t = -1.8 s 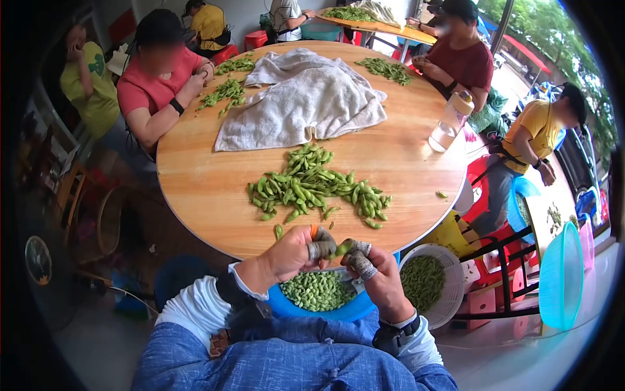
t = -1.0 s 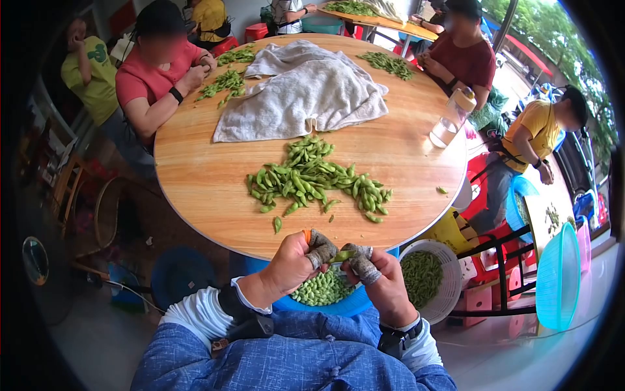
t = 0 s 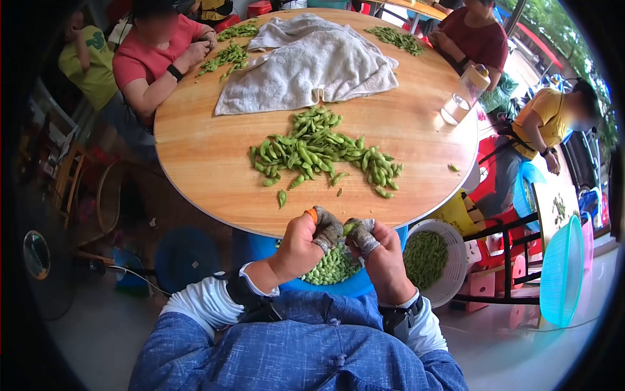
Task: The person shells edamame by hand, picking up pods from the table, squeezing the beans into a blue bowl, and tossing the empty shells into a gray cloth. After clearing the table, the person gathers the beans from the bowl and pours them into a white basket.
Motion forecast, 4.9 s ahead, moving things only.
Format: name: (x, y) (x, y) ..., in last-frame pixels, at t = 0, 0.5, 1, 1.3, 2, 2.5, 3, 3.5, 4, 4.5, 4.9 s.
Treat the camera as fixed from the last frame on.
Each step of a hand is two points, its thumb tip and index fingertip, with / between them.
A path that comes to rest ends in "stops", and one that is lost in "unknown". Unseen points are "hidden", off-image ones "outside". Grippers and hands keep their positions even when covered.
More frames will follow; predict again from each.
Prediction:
green edamame pod: (349, 228) (343, 242) (332, 241) (332, 242) (362, 242) (341, 246) hidden hidden hidden hidden hidden
handful of edamame pods: (272, 152) (272, 152) (272, 152) (272, 152) (272, 152) (272, 152) (275, 151) (298, 198) (328, 257) (326, 257) hidden
left hand: (340, 229)/(338, 226) (342, 254)/(348, 243) (339, 251)/(340, 242) (325, 245)/(333, 246) (326, 267)/(331, 258) (338, 255)/(350, 245) (299, 164)/(305, 155) (303, 153)/(301, 155) (340, 240)/(347, 246) (337, 249)/(345, 252) (332, 250)/(332, 239)
right hand: (355, 231)/(349, 228) (355, 247)/(346, 238) (344, 245)/(337, 240) (340, 253)/(336, 246) (371, 239)/(368, 234) (353, 252)/(348, 243) (438, 250)/(438, 246) (391, 234)/(387, 224) (363, 233)/(355, 224) (362, 244)/(354, 230) (368, 240)/(356, 232)

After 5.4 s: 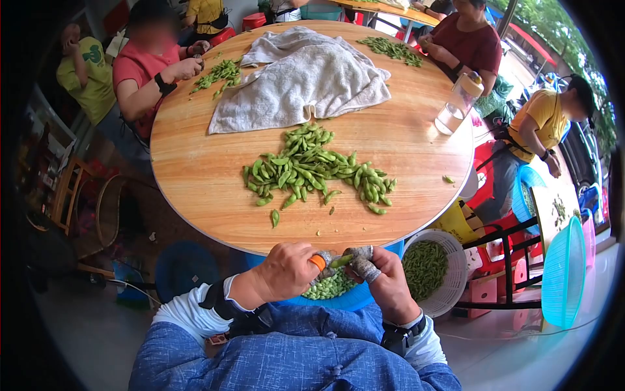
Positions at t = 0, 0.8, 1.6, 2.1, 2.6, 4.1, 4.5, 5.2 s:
green edamame pod: (342, 261) (340, 256) (339, 254) (331, 256) (330, 255) hidden hidden hidden
green edamame pod: hidden hidden hidden hidden hidden hidden (333, 248) (336, 261)
left hand: (313, 272)/(322, 260) (326, 268)/(327, 258) (326, 258)/(331, 255) (325, 255)/(334, 260) (326, 259)/(337, 260) (329, 246)/(336, 237) (326, 251)/(330, 261) (313, 274)/(316, 265)
right hand: (354, 263)/(346, 254) (348, 260)/(339, 254) (342, 263)/(336, 253) (338, 266)/(336, 255) (341, 262)/(338, 253) (330, 251)/(327, 238) (348, 252)/(345, 235) (342, 270)/(334, 262)

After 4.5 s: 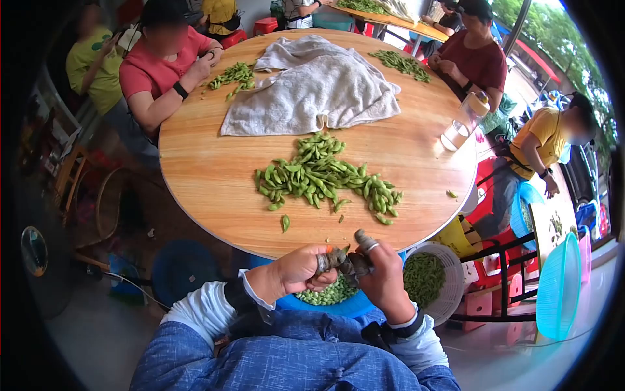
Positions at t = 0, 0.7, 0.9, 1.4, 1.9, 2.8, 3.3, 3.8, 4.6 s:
green edamame pod: (345, 254) (347, 267) (349, 268) (338, 273) (346, 271) hidden hidden hidden hidden
left hand: (338, 257)/(341, 267) (324, 279)/(327, 270) (334, 271)/(330, 269) (320, 276)/(322, 272) (337, 275)/(335, 269) (330, 270)/(339, 272) (335, 278)/(339, 271) (324, 282)/(336, 261) (326, 271)/(331, 266)
right hand: (359, 259)/(356, 242) (353, 276)/(345, 267) (351, 276)/(345, 268) (347, 275)/(339, 269) (350, 278)/(342, 268) (342, 287)/(341, 279) (348, 275)/(346, 268) (347, 278)/(345, 266) (335, 277)/(336, 269)

